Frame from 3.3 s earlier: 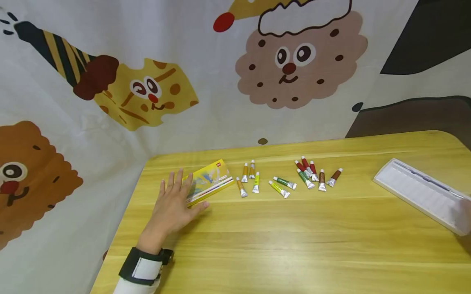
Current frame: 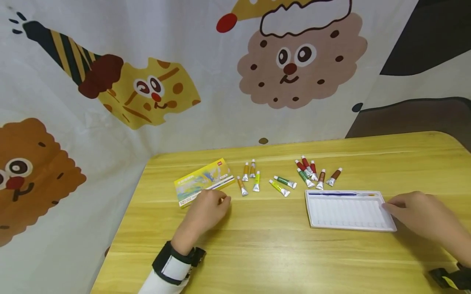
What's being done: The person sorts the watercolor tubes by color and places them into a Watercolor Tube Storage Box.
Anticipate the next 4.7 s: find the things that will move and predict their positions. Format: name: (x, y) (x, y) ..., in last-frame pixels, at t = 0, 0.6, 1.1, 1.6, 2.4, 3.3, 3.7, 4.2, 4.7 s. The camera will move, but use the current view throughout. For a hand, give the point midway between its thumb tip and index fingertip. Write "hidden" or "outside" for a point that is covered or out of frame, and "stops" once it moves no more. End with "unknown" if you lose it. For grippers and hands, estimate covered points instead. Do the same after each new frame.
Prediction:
white plastic paint tray with brush: (349, 210) (325, 209) (309, 212) (298, 215) (284, 215) stops
left hand: (230, 204) (241, 211) (251, 213) (257, 215) (251, 215) (247, 206) (239, 191) (242, 189) (240, 194)
right hand: (392, 208) (363, 209) (346, 211) (334, 214) (318, 215) stops

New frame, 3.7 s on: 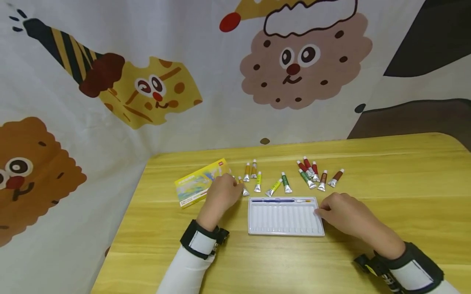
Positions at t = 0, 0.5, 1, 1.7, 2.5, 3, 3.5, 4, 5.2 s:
ochre paint tube: (243, 186) (243, 186) (243, 185) (239, 182) (248, 207) (254, 218) stops
left hand: (240, 191) (243, 190) (241, 195) (238, 184) (247, 198) (256, 208) (258, 206) (256, 209) (256, 221)

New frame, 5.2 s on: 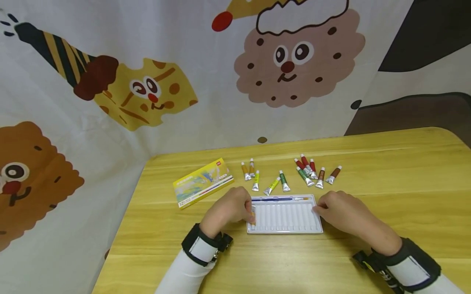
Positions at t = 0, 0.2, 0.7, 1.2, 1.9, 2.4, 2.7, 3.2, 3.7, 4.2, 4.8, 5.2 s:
ochre paint tube: (245, 171) (245, 171) (245, 171) (245, 171) (245, 171) (245, 171) (245, 171) (245, 170) (248, 167) (242, 163) (249, 190) (258, 217)
left hand: (254, 221) (254, 221) (253, 222) (254, 223) (253, 222) (250, 182) (246, 164) (246, 173) (249, 174) (246, 167) (255, 191) (259, 214)

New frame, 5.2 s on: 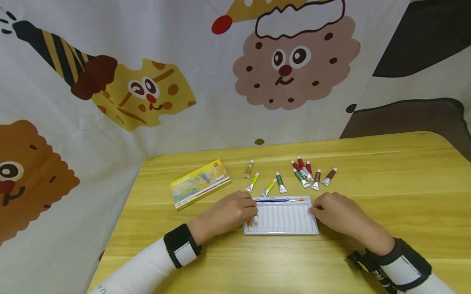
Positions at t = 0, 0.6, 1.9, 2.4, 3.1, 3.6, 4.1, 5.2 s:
left hand: (256, 214) (253, 222) (256, 228) (257, 228) (257, 227) (257, 227) (255, 217) (255, 166)

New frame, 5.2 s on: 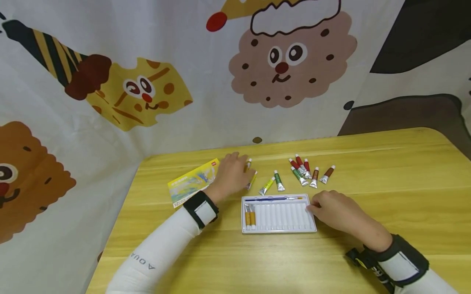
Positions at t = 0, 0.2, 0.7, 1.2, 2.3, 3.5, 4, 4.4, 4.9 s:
ochre paint tube: (247, 167) (248, 165) (250, 167) (247, 161) (242, 184) (258, 220) stops
left hand: (253, 165) (252, 167) (252, 171) (250, 167) (255, 183) (261, 222) (260, 225) (259, 217) (258, 225)

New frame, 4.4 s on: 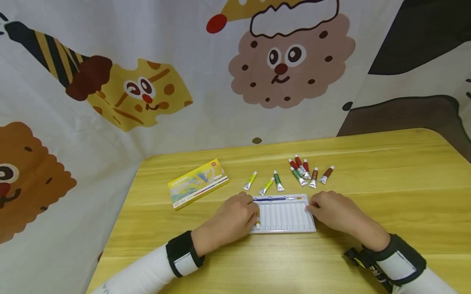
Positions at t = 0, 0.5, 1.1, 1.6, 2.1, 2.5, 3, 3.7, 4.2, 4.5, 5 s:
left hand: (258, 217) (257, 225) (258, 225) (259, 225) (258, 224) (257, 224) (259, 220) (258, 175) (254, 185) (252, 186) (252, 178)

